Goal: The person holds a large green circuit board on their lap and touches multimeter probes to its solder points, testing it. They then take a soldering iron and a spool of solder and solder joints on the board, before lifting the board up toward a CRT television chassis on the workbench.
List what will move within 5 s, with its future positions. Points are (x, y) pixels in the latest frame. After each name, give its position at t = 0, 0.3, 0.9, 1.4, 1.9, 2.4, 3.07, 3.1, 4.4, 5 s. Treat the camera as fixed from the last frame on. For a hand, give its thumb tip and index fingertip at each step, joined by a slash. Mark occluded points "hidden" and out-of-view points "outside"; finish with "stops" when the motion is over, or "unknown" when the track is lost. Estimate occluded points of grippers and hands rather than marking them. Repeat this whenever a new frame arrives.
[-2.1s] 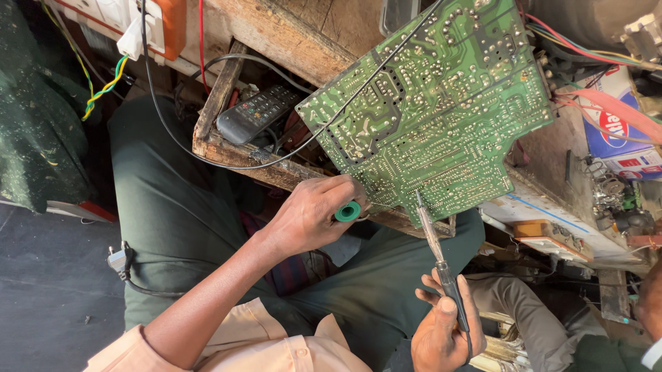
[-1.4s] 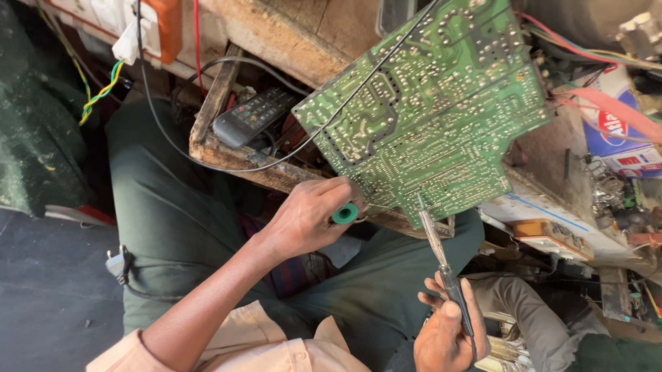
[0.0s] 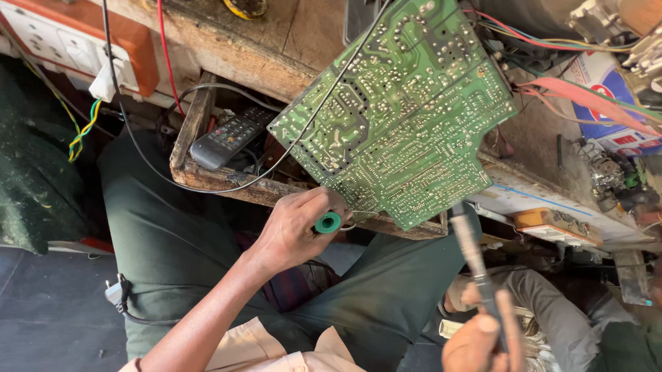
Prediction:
soldering iron with black handle: (481, 279) (437, 273) (434, 271) (432, 270) stops
right hand: (482, 314)/(504, 305) (448, 306)/(456, 279) (444, 302)/(453, 275) (436, 301)/(448, 276) stops

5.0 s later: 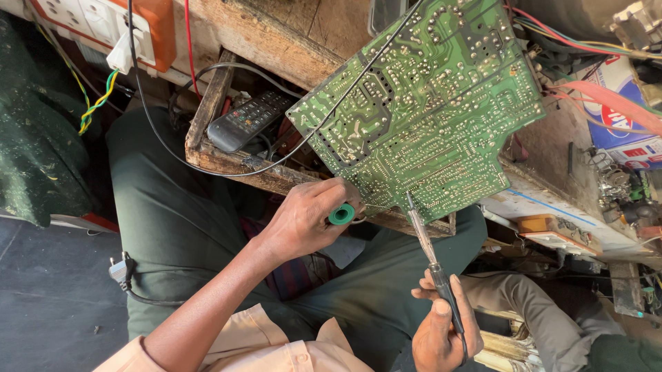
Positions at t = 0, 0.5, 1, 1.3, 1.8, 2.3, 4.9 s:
soldering iron with black handle: (435, 270) (438, 272) (477, 272) (475, 268) (482, 266) (503, 265) hidden
left hand: (351, 218)/(346, 207) (352, 218)/(348, 206) (350, 220)/(347, 207) (349, 219)/(345, 206) (353, 216)/(346, 207) (354, 215)/(348, 205) (146, 145)/(117, 164)
right hand: (444, 301)/(452, 276) (448, 304)/(457, 278) (485, 313)/(499, 284) (481, 310)/(497, 280) (489, 308)/(502, 277) (511, 303)/(523, 275) (476, 242)/(464, 247)

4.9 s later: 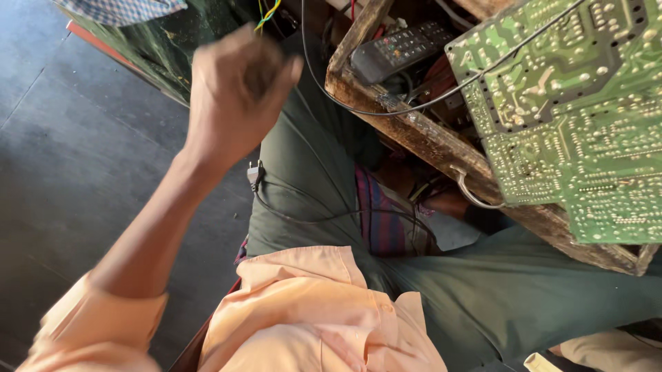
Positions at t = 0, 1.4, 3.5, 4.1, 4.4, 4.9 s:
black two-pin plug with cord: (255, 175) outside hidden outside stops
left hand: (292, 68)/(267, 82) outside outside (359, 75)/(346, 36) (379, 86)/(361, 32) (382, 88)/(358, 29)
right hand: outside/(648, 303) (634, 260)/(610, 266) outside/(643, 297) stops

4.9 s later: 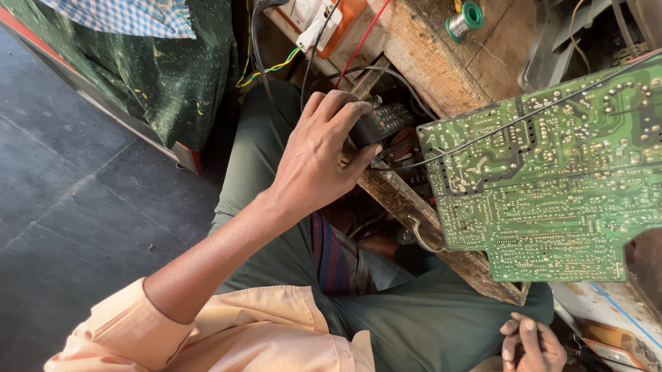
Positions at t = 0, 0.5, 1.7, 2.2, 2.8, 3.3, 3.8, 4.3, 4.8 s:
left hand: (374, 151)/(367, 106) (373, 150)/(368, 104) (438, 250)/(422, 198) (437, 246)/(432, 196) (428, 258)/(434, 197) (423, 263)/(430, 202) (422, 258)/(430, 201) (428, 262)/(432, 198) (420, 256)/(423, 185)
right hand: (526, 320)/(514, 321) (525, 322)/(512, 318) (503, 301)/(499, 296) (499, 290)/(498, 284) (502, 285)/(509, 280) (506, 284)/(513, 280) (507, 284)/(513, 279) (508, 282)/(512, 277) (494, 280)/(499, 278)

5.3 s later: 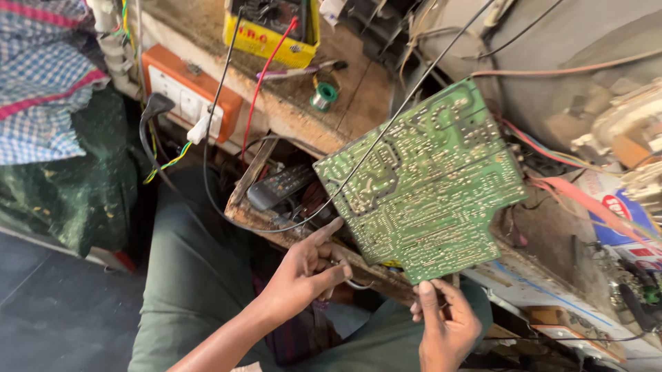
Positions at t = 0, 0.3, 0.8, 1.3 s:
left hand: (346, 269)/(338, 217) (344, 267)/(338, 218) (348, 271)/(341, 219) (325, 243)/(328, 219)
right hand: (425, 284)/(428, 279) (424, 283)/(425, 277) (425, 299)/(426, 290) (418, 323)/(422, 314)

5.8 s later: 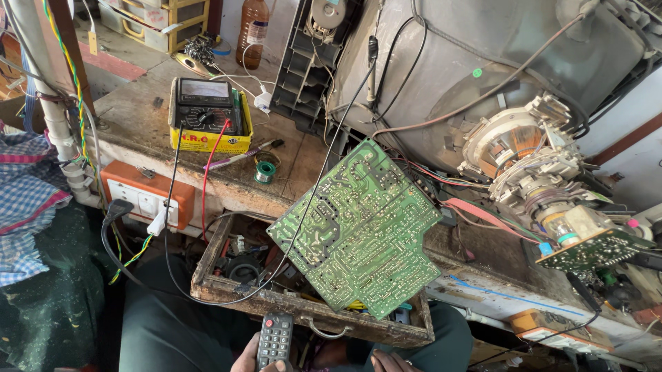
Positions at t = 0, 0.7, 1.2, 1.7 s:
black remote control: (274, 344) (279, 346) (275, 353) outside
left hand: (289, 349)/(284, 320) (291, 352)/(287, 319) outside/(278, 329) outside/(280, 334)

